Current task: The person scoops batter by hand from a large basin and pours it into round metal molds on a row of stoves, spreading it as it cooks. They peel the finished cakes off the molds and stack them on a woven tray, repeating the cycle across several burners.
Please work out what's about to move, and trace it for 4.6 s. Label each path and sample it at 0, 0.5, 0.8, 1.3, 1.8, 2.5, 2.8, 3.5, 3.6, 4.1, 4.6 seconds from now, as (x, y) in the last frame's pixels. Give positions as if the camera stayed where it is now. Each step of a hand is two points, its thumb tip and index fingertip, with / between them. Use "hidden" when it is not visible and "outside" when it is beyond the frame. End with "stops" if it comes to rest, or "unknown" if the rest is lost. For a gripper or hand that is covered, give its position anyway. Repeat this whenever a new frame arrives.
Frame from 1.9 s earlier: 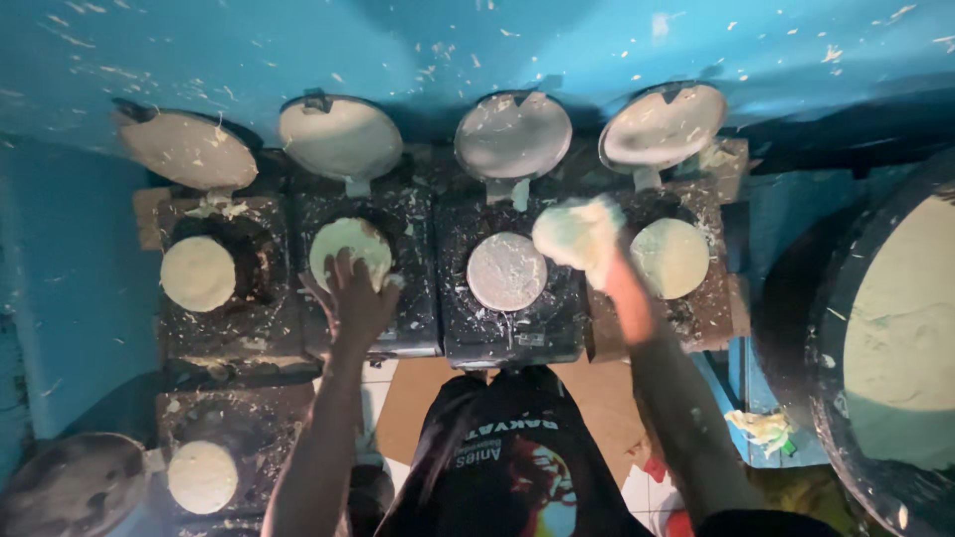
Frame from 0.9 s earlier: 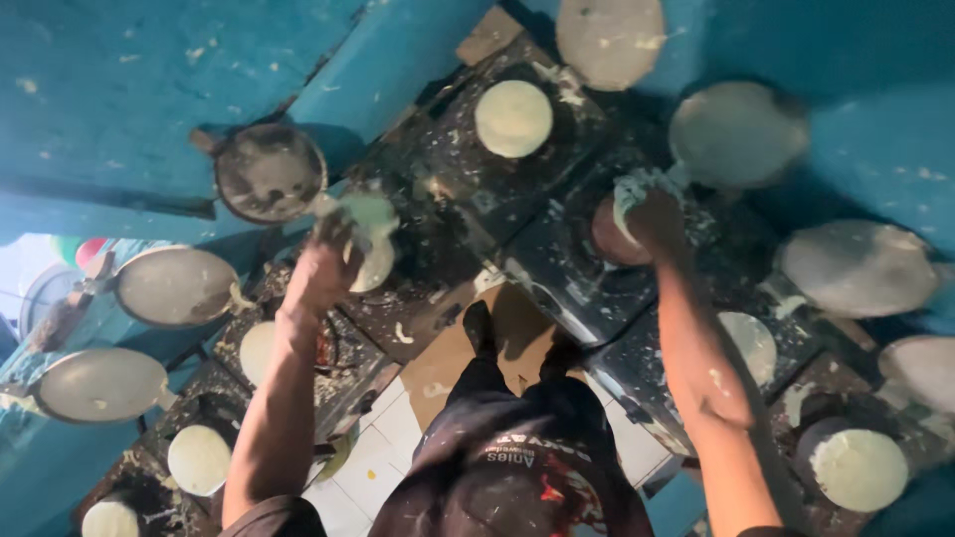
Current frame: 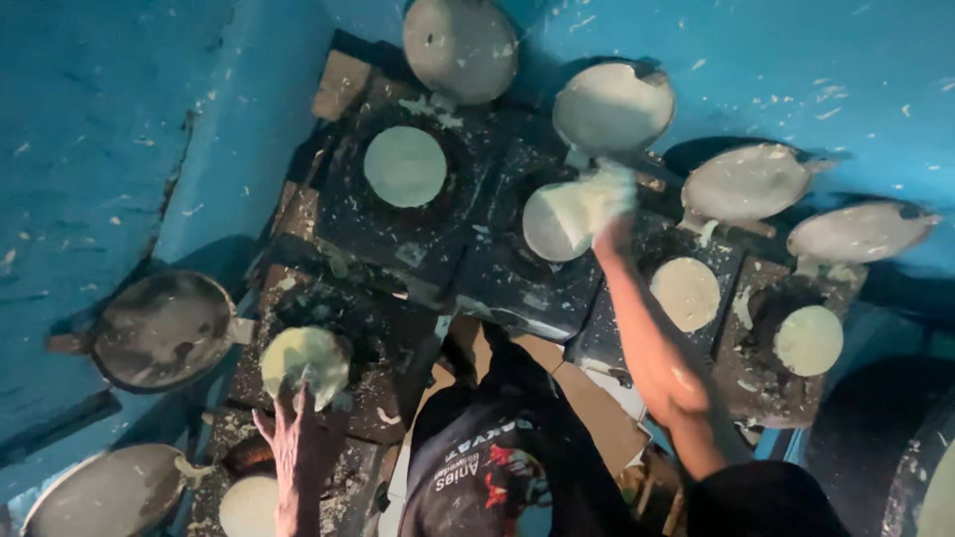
lump of sticky pale batter: (591, 201) (659, 184) (650, 223) (612, 218) (405, 134) (379, 180) (410, 135) (465, 136) (486, 129) (359, 325) (316, 345)
stack of thin round cakes: (304, 365) (290, 364) (290, 364) (290, 364) (290, 364) (290, 364) (290, 364) (298, 361) (301, 361) (159, 465) (244, 508)
thin round pale cake: (404, 166) (404, 166) (402, 163) (320, 165) (288, 363) hidden hidden hidden hidden hidden hidden
left hand: (342, 411)/(305, 373) (359, 314)/(346, 291) (429, 214)/(408, 168) (313, 194)/(298, 180) (331, 394)/(307, 376) (348, 380)/(319, 358) (342, 384)/(310, 364) (357, 394)/(318, 366) (357, 389)/(321, 367) (199, 505)/(165, 491) (299, 526)/(274, 515)
right hand: (569, 205)/(583, 192) (646, 182)/(644, 179) (665, 200)/(651, 199) (634, 207)/(625, 188) (407, 156)/(411, 149) (368, 178)/(372, 154) (391, 200)/(384, 170) (473, 101)/(461, 100) (497, 106)/(478, 108) (362, 332)/(343, 335) (334, 365)/(305, 355)

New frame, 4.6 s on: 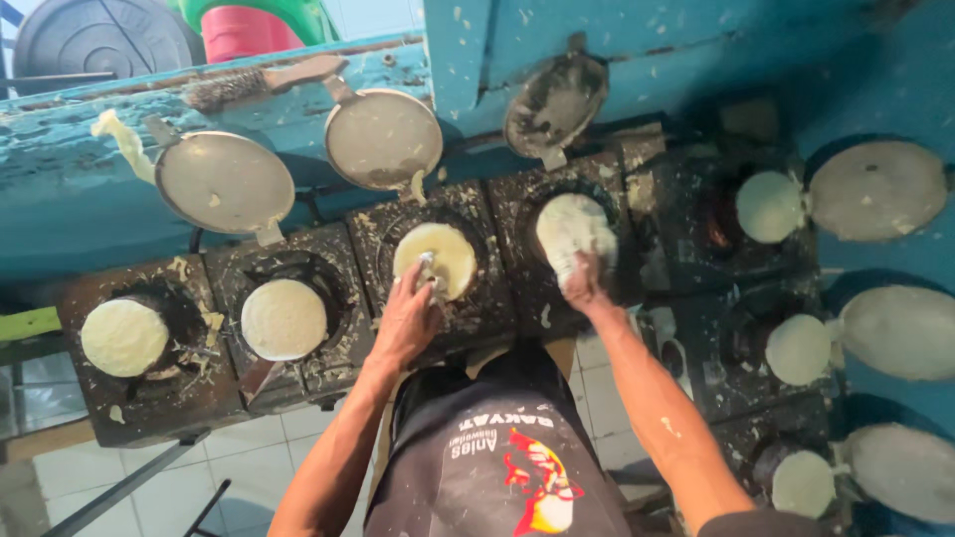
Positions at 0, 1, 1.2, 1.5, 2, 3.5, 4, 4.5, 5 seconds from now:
lump of sticky pale batter: (576, 234) (656, 207) (641, 205) (660, 203) (650, 202) (408, 299) (440, 254) (533, 182) (486, 245)
stack of thin round cakes: (434, 261) (432, 262) (432, 262) (432, 262) (434, 261) (280, 309) (284, 312) (283, 314) (245, 297)
left hand: (437, 314)/(435, 287) (431, 313)/(429, 285) (430, 322)/(425, 285) (421, 331)/(421, 279) (422, 325)/(430, 280) (320, 339)/(301, 319) (326, 346)/(302, 320) (331, 347)/(304, 331) (246, 313)/(246, 294)
right hand: (566, 257)/(559, 230) (693, 187)/(664, 170) (675, 177)/(651, 170) (678, 179)/(666, 164) (692, 185)/(663, 173) (397, 322)/(383, 286) (431, 248)/(421, 232) (544, 182)/(517, 173) (506, 219)/(486, 209)

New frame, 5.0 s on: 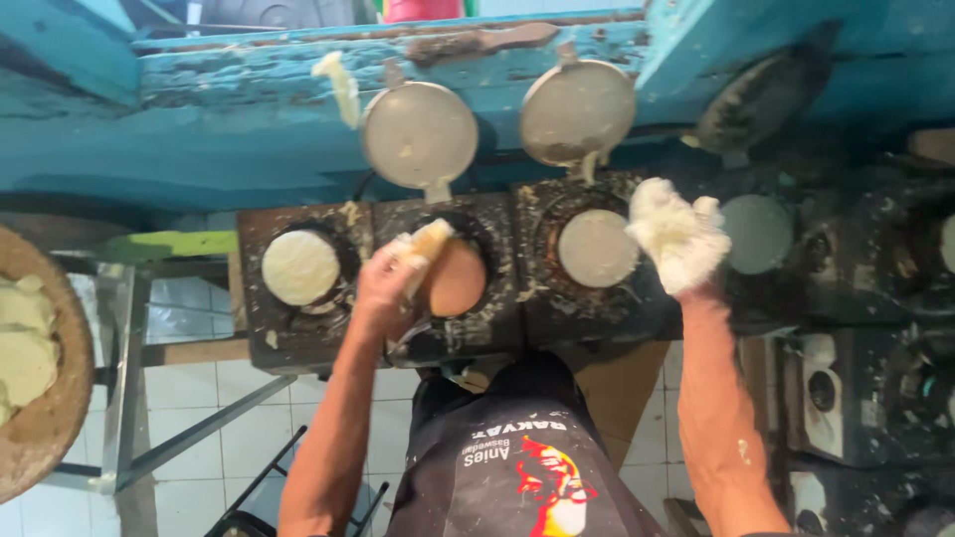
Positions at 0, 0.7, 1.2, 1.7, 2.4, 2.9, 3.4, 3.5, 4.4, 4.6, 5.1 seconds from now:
lump of sticky pale batter: (675, 233) (457, 280) (432, 292) (435, 268) (511, 298) (346, 317) (321, 328) (308, 324) (362, 332) (331, 257) (333, 250)
stack of thin round cakes: (422, 246) (293, 261) (299, 263) (299, 259) (235, 258) outside outside outside outside outside outside
left hand: (421, 262)/(417, 245) (316, 307)/(309, 280) (318, 281)/(315, 267) (333, 270)/(321, 272) (223, 268)/(231, 258) outside outside outside outside outside (227, 287)/(269, 272)
right hand: (710, 208)/(680, 196) (435, 311)/(436, 284) (441, 288)/(415, 278) (445, 255)/(427, 235) (538, 274)/(497, 262) (370, 286)/(328, 290) (329, 290)/(298, 285) (321, 288)/(284, 287) (352, 300)/(364, 278) (308, 251)/(314, 228) (315, 274)/(321, 243)

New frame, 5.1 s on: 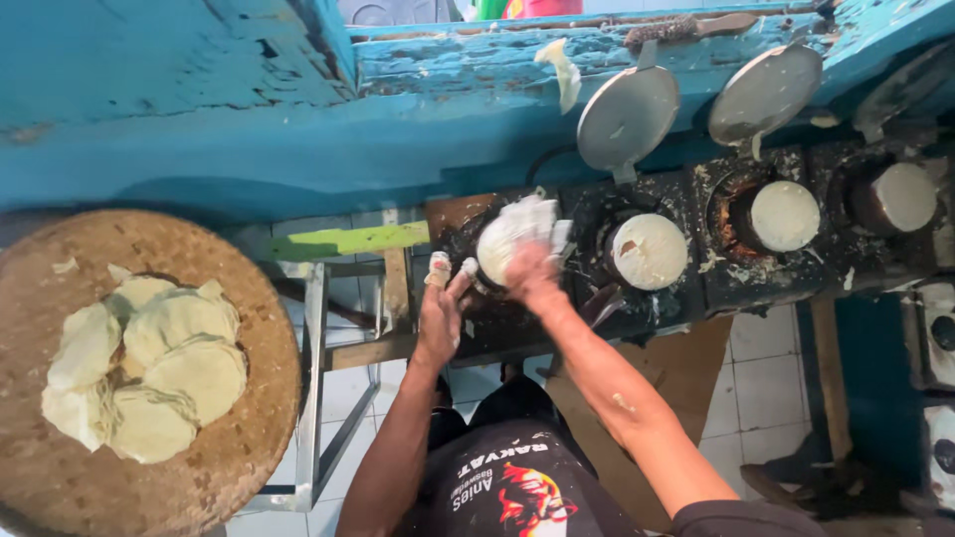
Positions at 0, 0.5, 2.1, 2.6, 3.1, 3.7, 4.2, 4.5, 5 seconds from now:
lump of sticky pale batter: (522, 231) (492, 246) outside outside outside outside outside outside outside
left hand: (432, 272)/(455, 257) (416, 275)/(437, 262) (732, 506)/(739, 495) outside outside outside outside outside outside
right hand: (502, 256)/(509, 225) (482, 255)/(477, 225) outside outside outside outside outside outside outside

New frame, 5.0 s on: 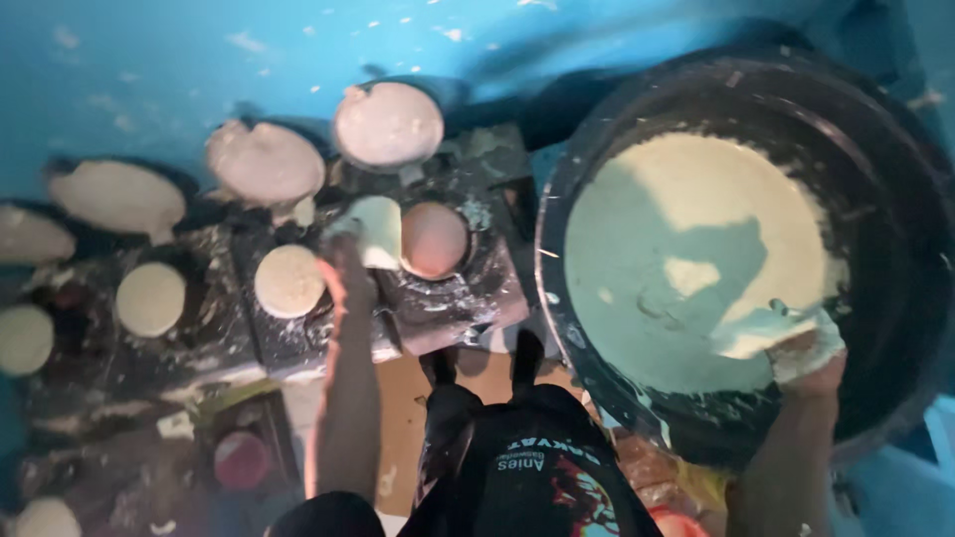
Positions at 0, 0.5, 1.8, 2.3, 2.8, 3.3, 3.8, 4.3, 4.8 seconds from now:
lump of sticky pale batter: (779, 334) (510, 256) (434, 239) (450, 214) (472, 243) (485, 231) (475, 284) stops
thin round pale cake: (369, 233) (290, 275) (291, 278) (291, 278) (299, 282) (290, 280) (276, 279) stops
left hand: (362, 229)/(345, 217) (301, 298)/(290, 277) (313, 284)/(293, 271) (308, 277)/(289, 267) (308, 297)/(294, 279) (315, 289)/(299, 276) (319, 385)/(315, 353) (333, 441)/(359, 414) (323, 373)/(336, 361)
right hand: (807, 313)/(784, 305) (512, 277)/(496, 265) (432, 279)/(429, 257) (471, 208)/(455, 201) (483, 204)/(452, 214) (497, 201)/(465, 206) (478, 263)/(463, 249) (480, 260)/(463, 249) (495, 272)/(467, 248)

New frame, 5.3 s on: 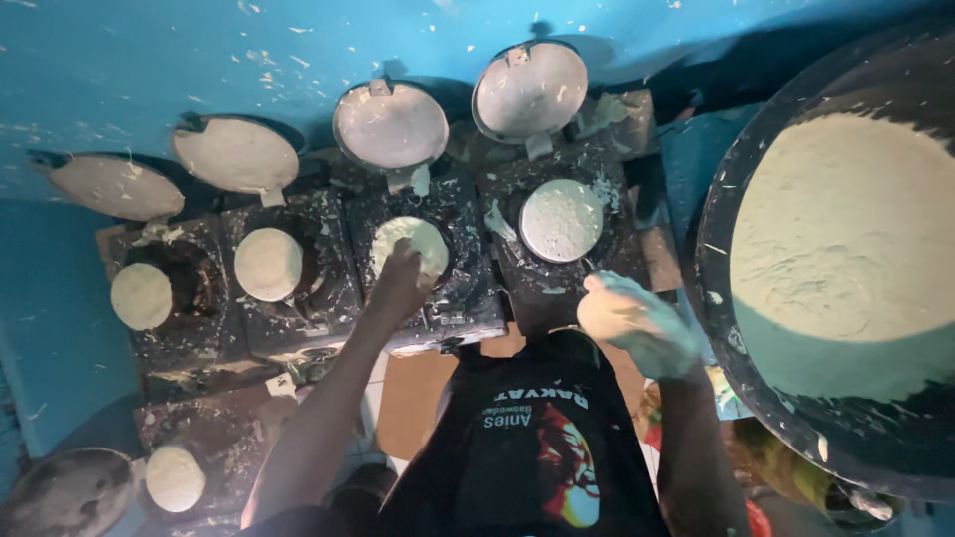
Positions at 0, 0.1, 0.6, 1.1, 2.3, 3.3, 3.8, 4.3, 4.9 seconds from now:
lump of sticky pale batter: (633, 319) (660, 312) (620, 299) (638, 272) (425, 221) (425, 261) (493, 196) (485, 213) (265, 256)
thin round pale cake: (409, 249) (408, 251) (408, 245) (403, 238) (267, 260) (272, 260) (268, 271) (266, 312) (157, 481)
left hand: (426, 278)/(415, 250) (428, 287)/(410, 252) (431, 265)/(405, 248) (438, 247)/(405, 240) (295, 285)/(283, 265) (277, 297)/(280, 274) (292, 311)/(281, 285) (277, 341)/(263, 324) (198, 490)/(183, 478)
right hand: (657, 317)/(617, 286) (694, 296)/(655, 263) (636, 296)/(595, 259) (657, 264)/(623, 238) (415, 257)/(407, 246) (430, 272)/(422, 255) (489, 206)/(491, 187) (487, 190)/(465, 185) (254, 289)/(246, 267)

